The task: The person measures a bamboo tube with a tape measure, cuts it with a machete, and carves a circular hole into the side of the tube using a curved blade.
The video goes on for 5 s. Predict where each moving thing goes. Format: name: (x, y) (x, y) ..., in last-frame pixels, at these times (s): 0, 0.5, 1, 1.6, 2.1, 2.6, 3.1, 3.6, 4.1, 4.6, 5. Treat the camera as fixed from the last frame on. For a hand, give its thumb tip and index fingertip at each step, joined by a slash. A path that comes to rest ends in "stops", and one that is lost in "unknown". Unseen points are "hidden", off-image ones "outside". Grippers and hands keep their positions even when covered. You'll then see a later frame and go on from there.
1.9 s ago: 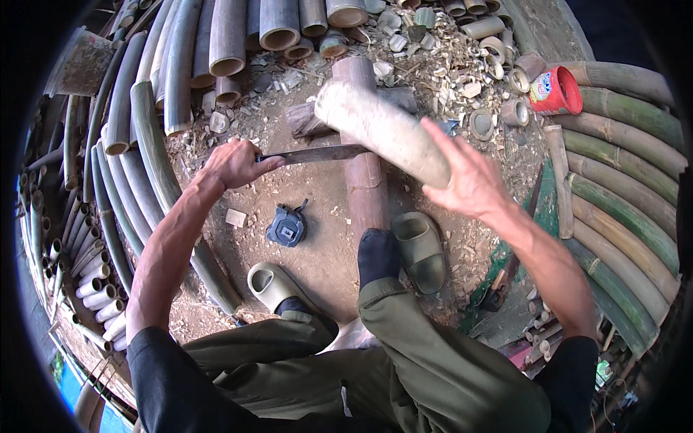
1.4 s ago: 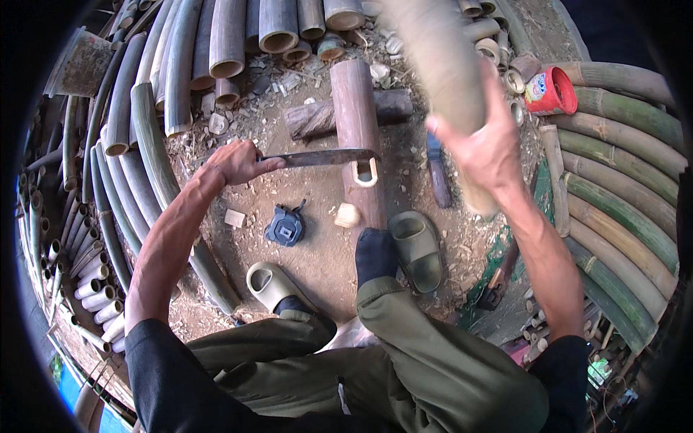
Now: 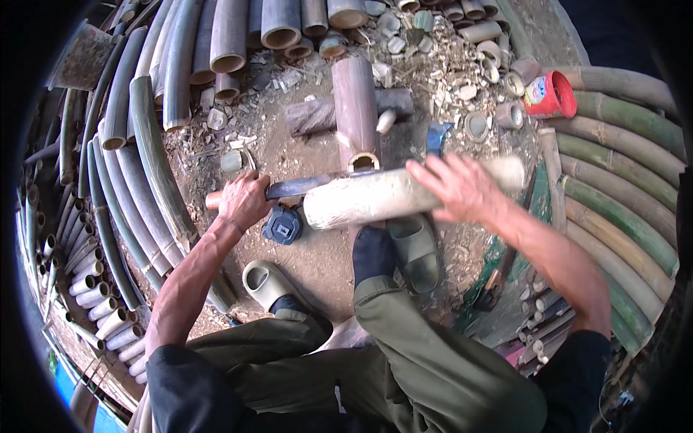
machete with wooden handle: (281, 191) (245, 141) (256, 135) stops
pale wooden club mallet: (409, 192) (457, 243) (472, 254) stops
brown bamboo tube with side hole: (361, 157) (361, 157) (360, 197) (365, 159) (370, 133) (364, 143) (357, 141) stops
curved carving knife: (436, 146) (436, 146) (436, 146) (445, 179) (592, 64) (574, 80) (399, 61) (356, 103) (355, 45) (362, 59) (368, 31)
left hand: (276, 200)/(263, 192) (242, 166)/(221, 164) (381, 247)/(348, 237) (385, 216)/(370, 195) (409, 152)/(380, 138) (391, 157)/(360, 141) (395, 140)/(432, 153) (368, 168)/(368, 170) (367, 120)/(383, 124) (379, 132)/(385, 149) (354, 114)/(379, 113)
right hand: (437, 211)/(411, 170) (451, 287)/(477, 258) (450, 317)/(479, 308) (433, 200)/(450, 177) (589, 72)/(581, 72) (573, 77)/(568, 77) (429, 147)/(419, 131) (358, 186)/(364, 166) (393, 134)/(388, 128) (390, 142)/(389, 133) (382, 125)/(385, 124)

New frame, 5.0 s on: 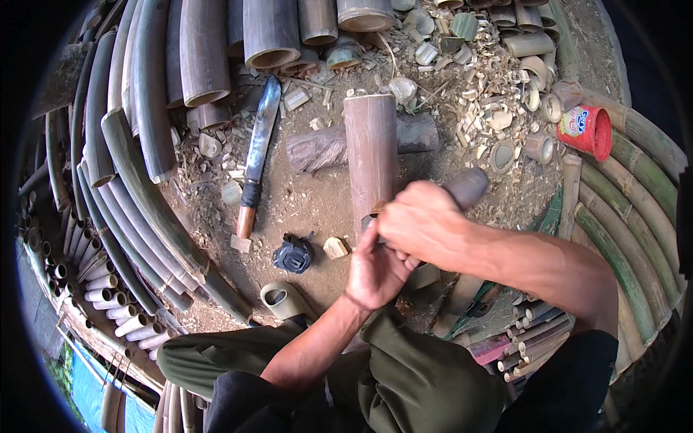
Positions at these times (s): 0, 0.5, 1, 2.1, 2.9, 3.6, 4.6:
curved carving knife: (417, 214) (372, 263) (392, 247) (346, 254) (373, 269) (393, 280) (352, 275)
left hand: (376, 226)/(406, 222) (372, 256)/(368, 262) (388, 236)/(400, 242) (321, 279)/(310, 260) (388, 244)/(378, 239) (375, 310)/(368, 292) (307, 297)/(315, 275)
right hand: (406, 246)/(410, 243) (367, 277)/(375, 262) (407, 260)/(404, 247) (353, 234)/(335, 250) (409, 224)/(389, 218) (392, 262)/(381, 270) (360, 271)/(344, 270)

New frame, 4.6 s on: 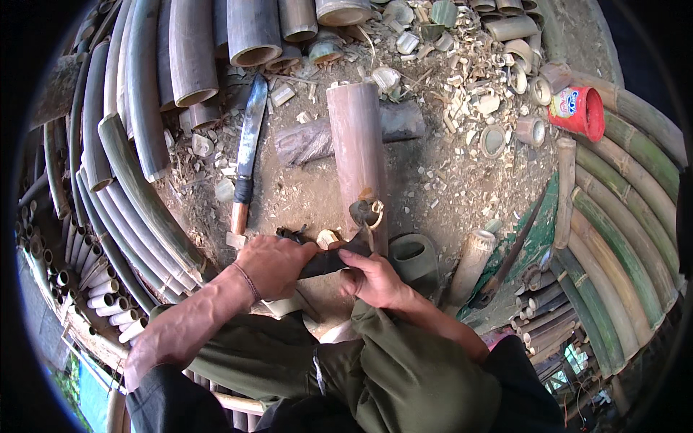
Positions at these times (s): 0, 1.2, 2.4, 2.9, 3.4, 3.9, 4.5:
curved carving knife: (338, 255) (381, 257) (406, 272) (375, 205) (395, 233) (365, 246) (388, 249)
left hand: (295, 280)/(302, 258) (389, 292)/(371, 250) (400, 270)/(385, 275) (359, 199)/(372, 209) (386, 218)/(407, 219) (364, 237)/(357, 239) (384, 233)/(403, 233)
right hand: (347, 252)/(332, 251) (373, 239)/(372, 251) (400, 272)/(401, 251) (382, 218)/(382, 213) (408, 241)/(405, 229) (352, 258)/(365, 244) (404, 264)/(403, 245)

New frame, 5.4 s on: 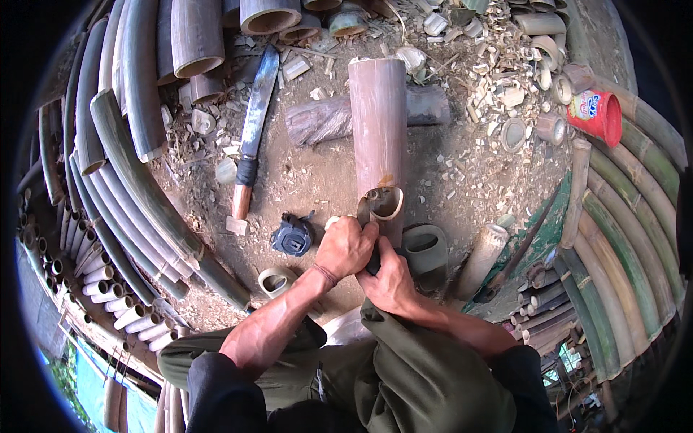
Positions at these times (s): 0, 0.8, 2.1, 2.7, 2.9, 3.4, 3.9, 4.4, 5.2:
curved carving knife: (371, 247) (422, 193) hidden (383, 264) (395, 253) (378, 266) (377, 260) (363, 250) (405, 268)
left hand: (373, 238)/(366, 237) (369, 197)/(393, 195) (442, 187)/(438, 188) (377, 297)/(369, 272) (389, 292)/(377, 254) (337, 298)/(339, 274) (351, 300)/(349, 272) (366, 281)/(354, 260) (401, 329)/(361, 301)
right hand: (356, 266)/(370, 247) (397, 220)/(407, 222) (436, 197)/(418, 188) (383, 239)/(381, 256) (389, 234)/(386, 248) (378, 257)/(367, 257) (382, 245)/(371, 248) (359, 240)/(358, 247) (414, 276)/(395, 252)

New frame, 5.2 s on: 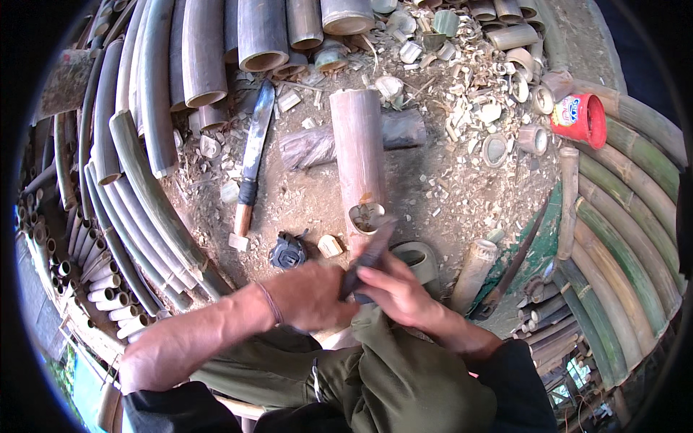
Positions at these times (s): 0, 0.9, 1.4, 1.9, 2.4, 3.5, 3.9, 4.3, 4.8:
curved carving knife: (363, 263) (371, 249) (394, 242) (367, 256) (372, 261) (384, 253) (332, 247) (365, 261) (336, 257)
left hand: (359, 315)/(329, 293) (371, 239)/(364, 257) (390, 226)/(411, 227) (366, 243)/(366, 254) (372, 245)/(372, 246) (367, 316)/(361, 278) (293, 270)/(300, 251) (369, 293)/(361, 274) (291, 282)/(297, 261)
right hand: (369, 268)/(356, 250) (361, 265)/(370, 247) (415, 257)/(409, 236) (370, 276)/(371, 249) (373, 275)/(378, 245) (374, 255)/(373, 263) (345, 241)/(328, 246) (361, 234)/(359, 246) (343, 251)/(330, 248)

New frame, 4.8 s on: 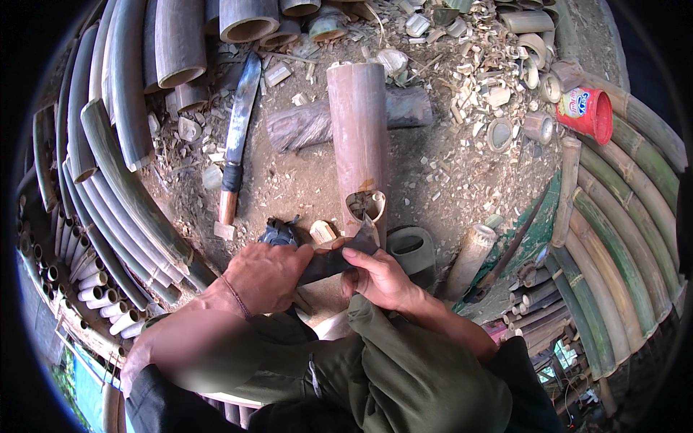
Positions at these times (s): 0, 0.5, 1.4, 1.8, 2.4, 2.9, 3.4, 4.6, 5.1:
curved carving knife: (341, 258) (348, 259) (410, 248) (395, 248) (397, 241) (399, 187) (461, 209) (463, 231) (463, 231)
long green bamboo pole: (144, 219) (144, 219) (144, 219) (144, 219) (144, 219) (144, 219) (142, 251) outside outside
left hand: (290, 288)/(296, 265) (311, 293)/(309, 268) (429, 279)/(426, 239) (393, 231)/(403, 245) (399, 236)/(400, 248) (345, 236)/(387, 247) (116, 247)/(113, 241) unknown
right hand: (349, 251)/(333, 247) (360, 251)/(347, 250) (435, 275)/(426, 233) (408, 263)/(400, 241) (400, 260)/(403, 231) (377, 215)/(374, 206) (442, 240)/(461, 219) (446, 339)/(477, 327) (454, 314)/(490, 299)

